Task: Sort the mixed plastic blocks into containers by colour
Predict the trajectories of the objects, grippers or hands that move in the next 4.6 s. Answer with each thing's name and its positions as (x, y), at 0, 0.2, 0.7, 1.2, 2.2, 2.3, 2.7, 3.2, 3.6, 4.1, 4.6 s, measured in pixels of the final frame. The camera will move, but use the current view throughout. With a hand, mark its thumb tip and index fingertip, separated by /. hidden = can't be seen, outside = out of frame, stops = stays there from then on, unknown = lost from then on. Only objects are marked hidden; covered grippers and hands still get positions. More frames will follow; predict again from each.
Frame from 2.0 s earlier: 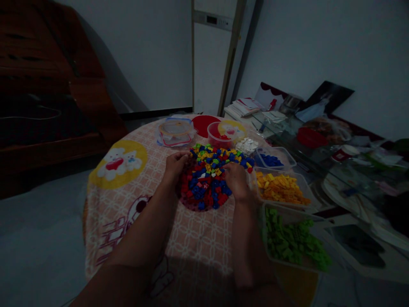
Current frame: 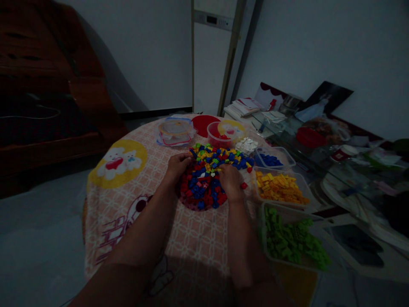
right hand: (221, 171)/(219, 169) (226, 169)/(224, 168) (257, 165)/(253, 165) (231, 165)/(227, 167) (217, 171)/(216, 172) (217, 171)/(216, 172) (217, 172)/(217, 173) (231, 165)/(229, 167) (260, 164)/(263, 161) (236, 165)/(235, 164) (238, 177)/(234, 177)

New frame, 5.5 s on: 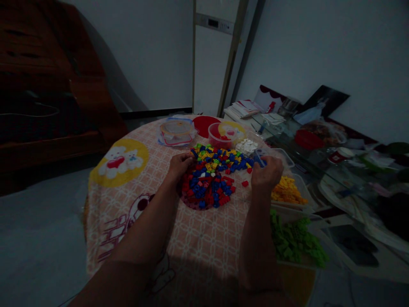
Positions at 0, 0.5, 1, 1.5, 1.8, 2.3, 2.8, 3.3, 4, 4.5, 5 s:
small white block: (213, 175) (213, 175) (213, 175) (213, 175) (213, 175) (213, 175) (213, 175) (213, 175) (213, 175) (213, 173) (239, 153)
right hand: (259, 164)/(259, 158) (218, 166)/(215, 164) (217, 166)/(213, 164) (261, 165)/(260, 164) (244, 161)/(239, 161) (204, 172)/(201, 172) (224, 167)/(219, 167) (260, 163)/(258, 160) (215, 172)/(213, 173) (218, 173)/(212, 173) (241, 153)/(240, 147)

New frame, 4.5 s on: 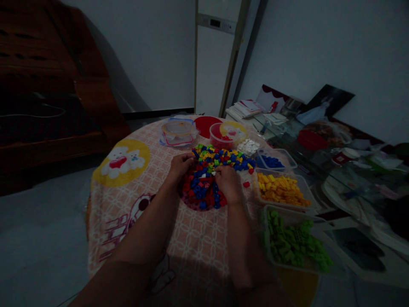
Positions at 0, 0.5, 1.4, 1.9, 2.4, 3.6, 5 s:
small white block: (214, 173) (240, 153) hidden hidden hidden hidden hidden
flat white block: (204, 176) (204, 176) (205, 176) (222, 165) (245, 149) hidden hidden
small white block: hidden hidden hidden hidden hidden (207, 174) (220, 167)
right hand: (219, 173)/(213, 173) (242, 154)/(242, 147) (208, 177)/(202, 173) (223, 164)/(220, 162) (242, 148)/(248, 141) (211, 177)/(206, 175) (220, 168)/(219, 170)

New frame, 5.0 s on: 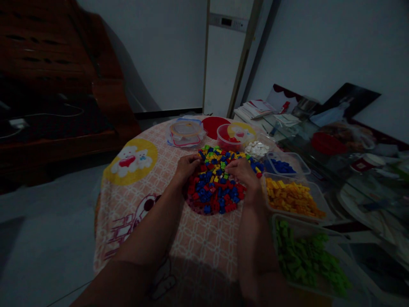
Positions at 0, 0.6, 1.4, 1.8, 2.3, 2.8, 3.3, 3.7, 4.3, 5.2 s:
small white block: (227, 170) (240, 162) (257, 153) hidden hidden hidden hidden hidden hidden hidden
right hand: (227, 171)/(225, 173) (221, 177)/(224, 172) (254, 155)/(259, 149) (232, 165)/(230, 165) (226, 174)/(223, 173) (224, 173)/(223, 175) (231, 167)/(228, 170) (233, 170)/(231, 173) (229, 170)/(228, 170) (223, 173)/(220, 174)

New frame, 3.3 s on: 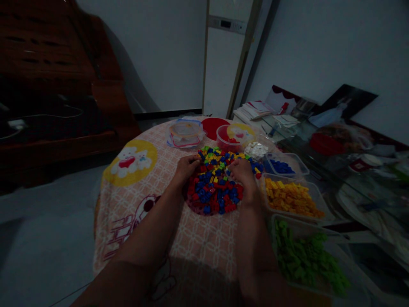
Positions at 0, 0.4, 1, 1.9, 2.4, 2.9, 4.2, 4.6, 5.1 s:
right hand: (231, 167)/(228, 171) (233, 170)/(231, 173) (229, 171)/(228, 170) (223, 173)/(219, 175) (238, 170)/(235, 173) (232, 174)/(229, 176) (222, 184)/(220, 181) (221, 184)/(220, 183) (249, 158)/(249, 153)

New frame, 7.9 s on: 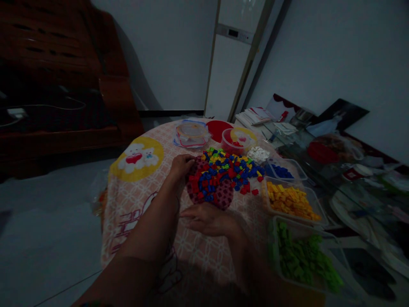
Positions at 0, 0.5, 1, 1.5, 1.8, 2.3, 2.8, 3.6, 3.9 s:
right hand: (186, 226)/(176, 219) (215, 186)/(206, 181) (186, 203)/(175, 202) (217, 200)/(213, 203) (225, 186)/(219, 186) (250, 162)/(246, 160) (244, 165)/(242, 163) (266, 164)/(266, 157) (251, 167)/(248, 166)

